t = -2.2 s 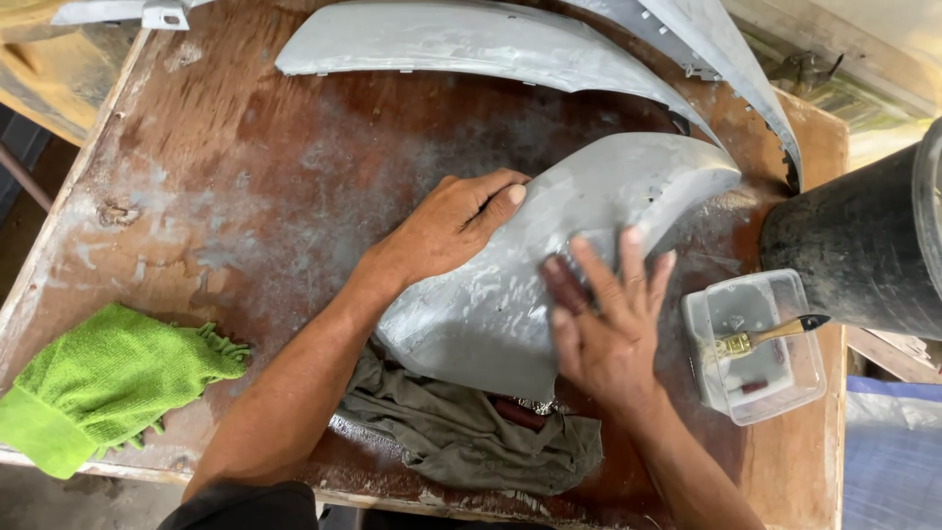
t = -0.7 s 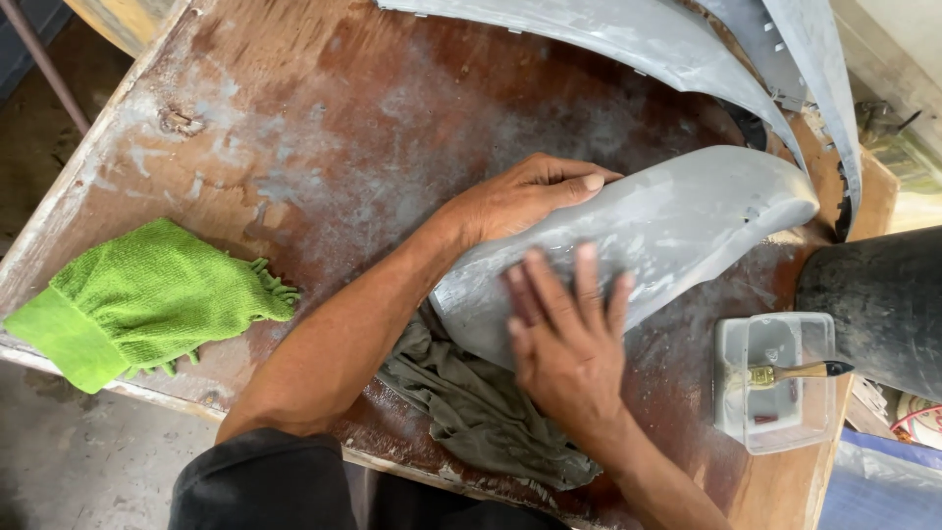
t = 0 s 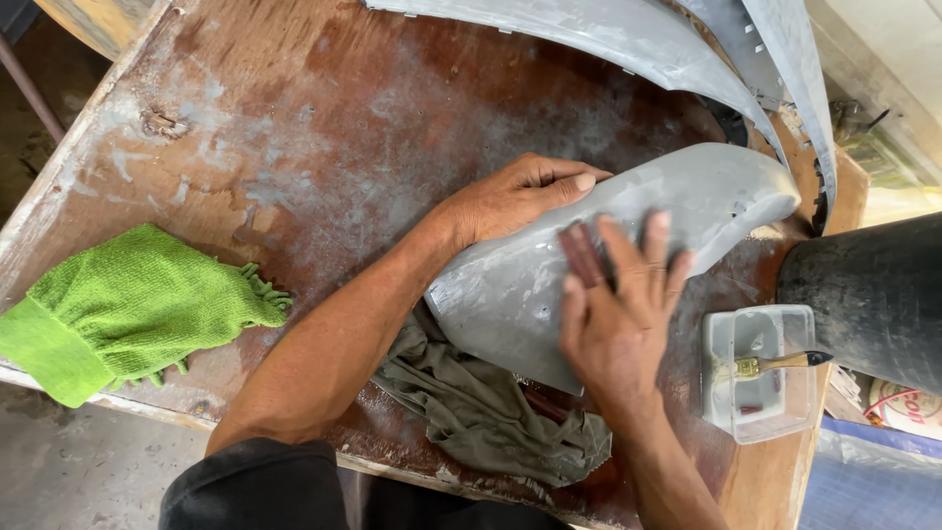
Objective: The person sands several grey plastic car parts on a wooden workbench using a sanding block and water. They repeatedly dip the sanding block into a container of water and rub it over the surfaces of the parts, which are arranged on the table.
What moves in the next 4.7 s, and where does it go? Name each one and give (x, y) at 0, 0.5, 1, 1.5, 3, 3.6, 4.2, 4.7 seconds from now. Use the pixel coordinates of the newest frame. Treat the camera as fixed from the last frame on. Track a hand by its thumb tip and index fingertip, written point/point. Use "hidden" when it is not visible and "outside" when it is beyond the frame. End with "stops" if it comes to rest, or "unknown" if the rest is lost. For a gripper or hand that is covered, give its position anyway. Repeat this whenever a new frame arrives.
dark red sanding block: (583, 256) (594, 252) (543, 269) (485, 297) (476, 350) (460, 329) (495, 294) (534, 276)
left hand: (587, 182)/(613, 193) (592, 196)/(612, 196) (592, 200)/(607, 198) (597, 203)/(611, 203) (588, 202)/(607, 186) (591, 204)/(608, 189) (584, 205)/(601, 188) (582, 202)/(599, 186)
right hand: (574, 272)/(576, 239) (579, 266)/(586, 240) (532, 281)/(535, 243) (472, 307)/(470, 266) (479, 377)/(468, 339) (461, 354)/(447, 310) (491, 308)/(486, 266) (525, 290)/(528, 291)

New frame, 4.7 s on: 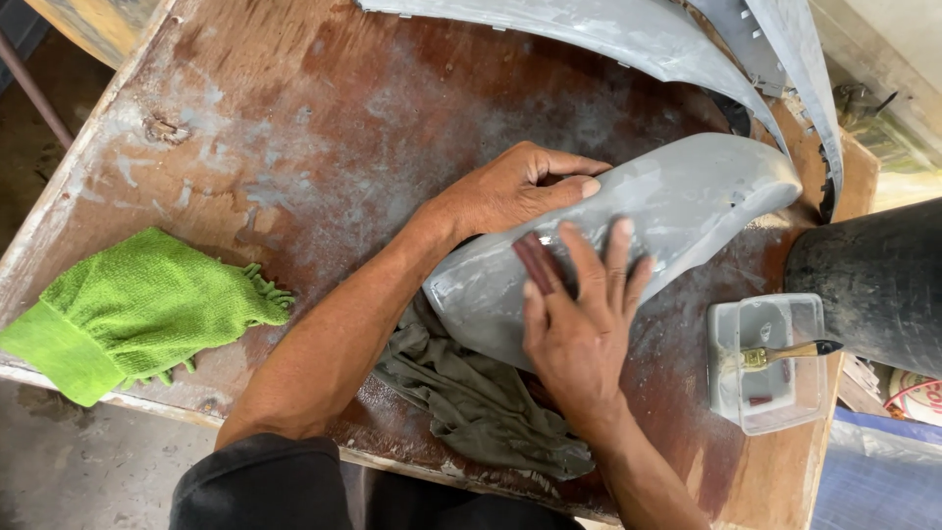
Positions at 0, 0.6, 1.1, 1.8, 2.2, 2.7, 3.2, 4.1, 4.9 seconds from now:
dark red sanding block: (540, 265) (528, 291) (490, 331) (556, 316) (579, 319) (586, 329) (574, 374) (581, 386) (550, 405)
left hand: (589, 190)/(605, 174) (592, 187)/(608, 174) (592, 188)/(610, 174) (590, 188)/(607, 172) (593, 188)/(610, 172) (593, 189)/(612, 174) (600, 191)/(618, 177) (594, 207)/(608, 192) (576, 204)/(591, 186)
right hand: (531, 278)/(535, 280) (518, 302)/(517, 258) (481, 345)/(478, 301) (542, 331)/(551, 321) (571, 333)/(570, 314) (581, 333)/(576, 333) (573, 391)/(570, 372) (581, 401)/(562, 377) (553, 416)/(545, 394)

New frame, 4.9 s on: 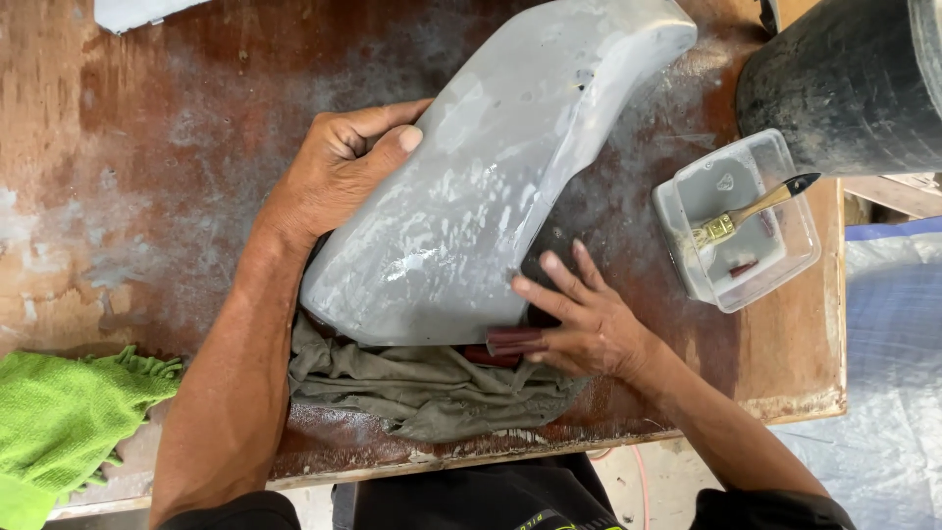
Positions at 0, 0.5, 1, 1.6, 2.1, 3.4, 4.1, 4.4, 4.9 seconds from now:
dark red sanding block: (515, 342) (501, 321) (537, 233) (541, 181) (542, 168) (612, 75) (485, 150) (507, 136) (487, 150)
left hand: (416, 141)/(433, 107) (419, 137)/(432, 104) (423, 132)/(436, 99) (428, 130)/(444, 101) (430, 130)/(445, 98) (433, 127)/(455, 96) (436, 130)/(455, 103) (436, 129)/(457, 102) (446, 137)/(464, 106)
right hand: (524, 350)/(504, 336) (511, 335)/(488, 315) (542, 250)/(509, 217) (542, 211)/(520, 176) (536, 196)/(514, 152) (606, 109)/(587, 77) (484, 172)/(476, 155) (495, 165)/(482, 124) (484, 183)/(485, 181)

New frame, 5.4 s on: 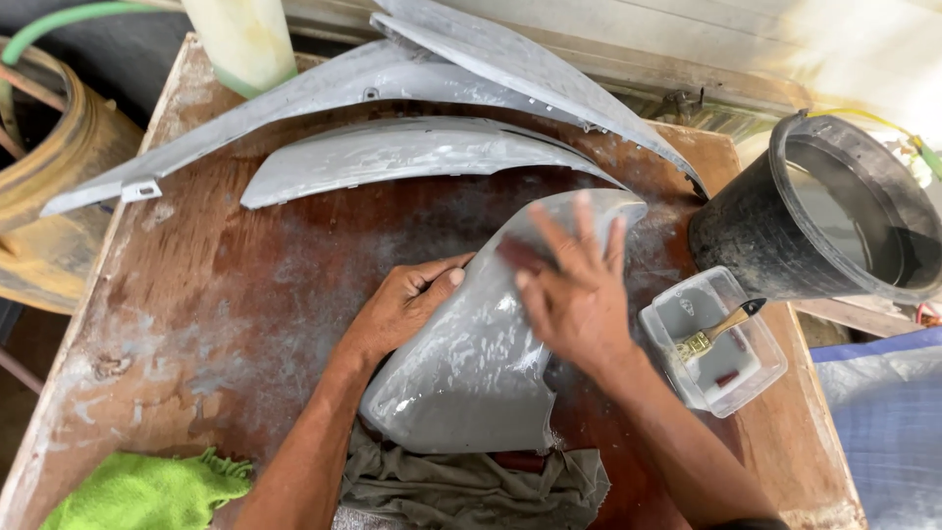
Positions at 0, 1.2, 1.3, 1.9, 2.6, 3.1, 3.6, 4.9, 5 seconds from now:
wide grey plastic body panel: (483, 331) (480, 340) (480, 340) (483, 339) (478, 344) (482, 338) (481, 337) (553, 280) (553, 280)
dark red sanding block: (521, 256) (537, 215) (539, 215) (511, 248) (530, 231) (483, 280) (505, 290) (598, 271) (620, 279)
left hand: (463, 281)/(480, 262) (457, 279)/(478, 263) (457, 279)/(478, 264) (458, 280)/(479, 262) (451, 273)/(479, 270) (441, 260)/(476, 290) (457, 278)/(478, 280) (530, 302)/(535, 271) (549, 323)/(558, 288)
right hand: (518, 270)/(524, 277) (529, 234)/(529, 238) (538, 229)/(542, 241) (509, 266)/(523, 282) (525, 242)/(534, 262) (483, 298)/(479, 290) (502, 308)/(504, 309) (599, 297)/(596, 306) (619, 303)/(617, 309)

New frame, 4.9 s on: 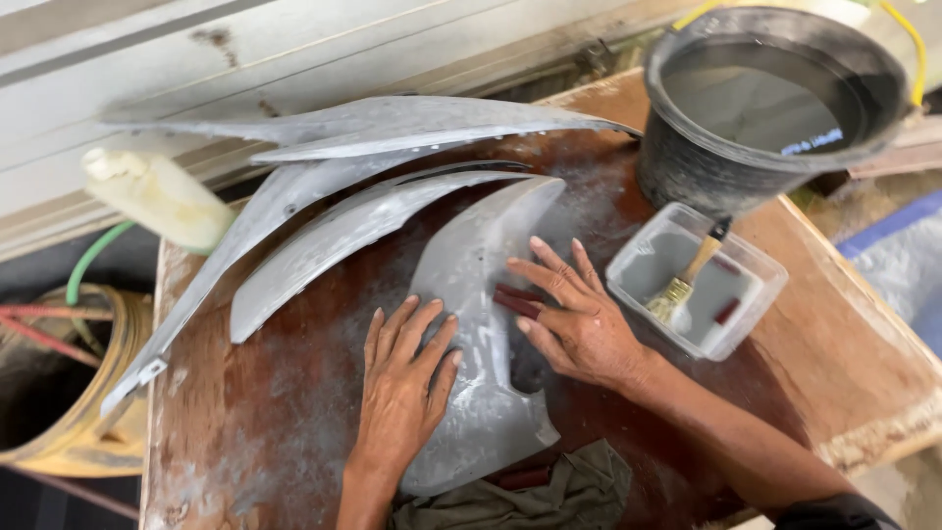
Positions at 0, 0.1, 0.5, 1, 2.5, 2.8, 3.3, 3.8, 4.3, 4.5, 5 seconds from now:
wide grey plastic body panel: (468, 331) (465, 334) (463, 330) (463, 330) (416, 375) (421, 383) (434, 384) (431, 385) (431, 382) (437, 383) (441, 384)
dark red sanding block: (518, 300) (543, 299) (661, 280) (643, 293) (446, 291) (437, 344) (447, 268) (431, 269) (412, 251) (392, 282) (377, 324)
left hand: (460, 358)/(456, 327) (482, 371)/(480, 335) (632, 356)/(635, 316) (639, 323)/(614, 310) (368, 338)/(384, 310) (379, 351)/(389, 320) (418, 365)/(397, 318) (418, 362)/(398, 316) (420, 362)/(400, 317) (424, 362)/(386, 306) (427, 364)/(379, 303)
right hand: (526, 325)/(532, 333) (549, 322)/(553, 327) (651, 295)/(667, 300) (640, 308)/(648, 301) (452, 309)/(438, 289) (437, 357)/(452, 364) (440, 281)/(451, 278) (426, 285)/(451, 293) (406, 266)/(442, 276) (388, 291)/(425, 296) (373, 320)/(414, 325)

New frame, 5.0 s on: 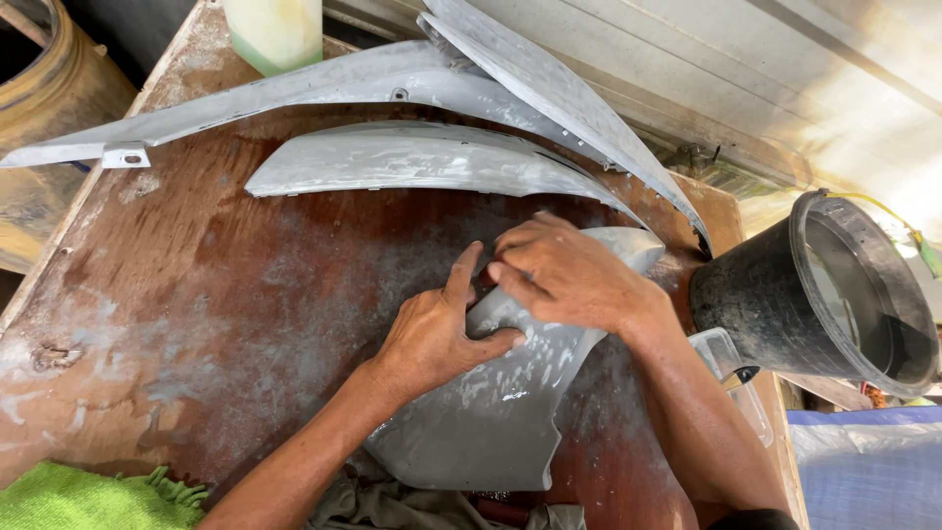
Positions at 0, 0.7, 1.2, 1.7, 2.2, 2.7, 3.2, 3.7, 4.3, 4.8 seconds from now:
dark red sanding block: (490, 275) (548, 267) (547, 294) (594, 269) (601, 259) (563, 310) (570, 353) (545, 376) (579, 327) (558, 308)
left hand: (508, 342)/(474, 248) (508, 339)/(482, 246) (507, 336)/(505, 260) (507, 335)/(502, 269) (510, 336)/(502, 270) (508, 336)/(505, 269) (504, 318)/(505, 268) (484, 298)/(504, 271) (482, 301)/(506, 276) (462, 301)/(501, 277)
right hand: (496, 270)/(525, 299) (538, 285)/(558, 302) (540, 315)/(536, 311) (593, 282)/(584, 297) (601, 272)/(581, 283) (558, 327)/(550, 312) (568, 370)/(551, 346) (544, 393)/(531, 370) (576, 341)/(563, 307) (552, 322)/(541, 290)

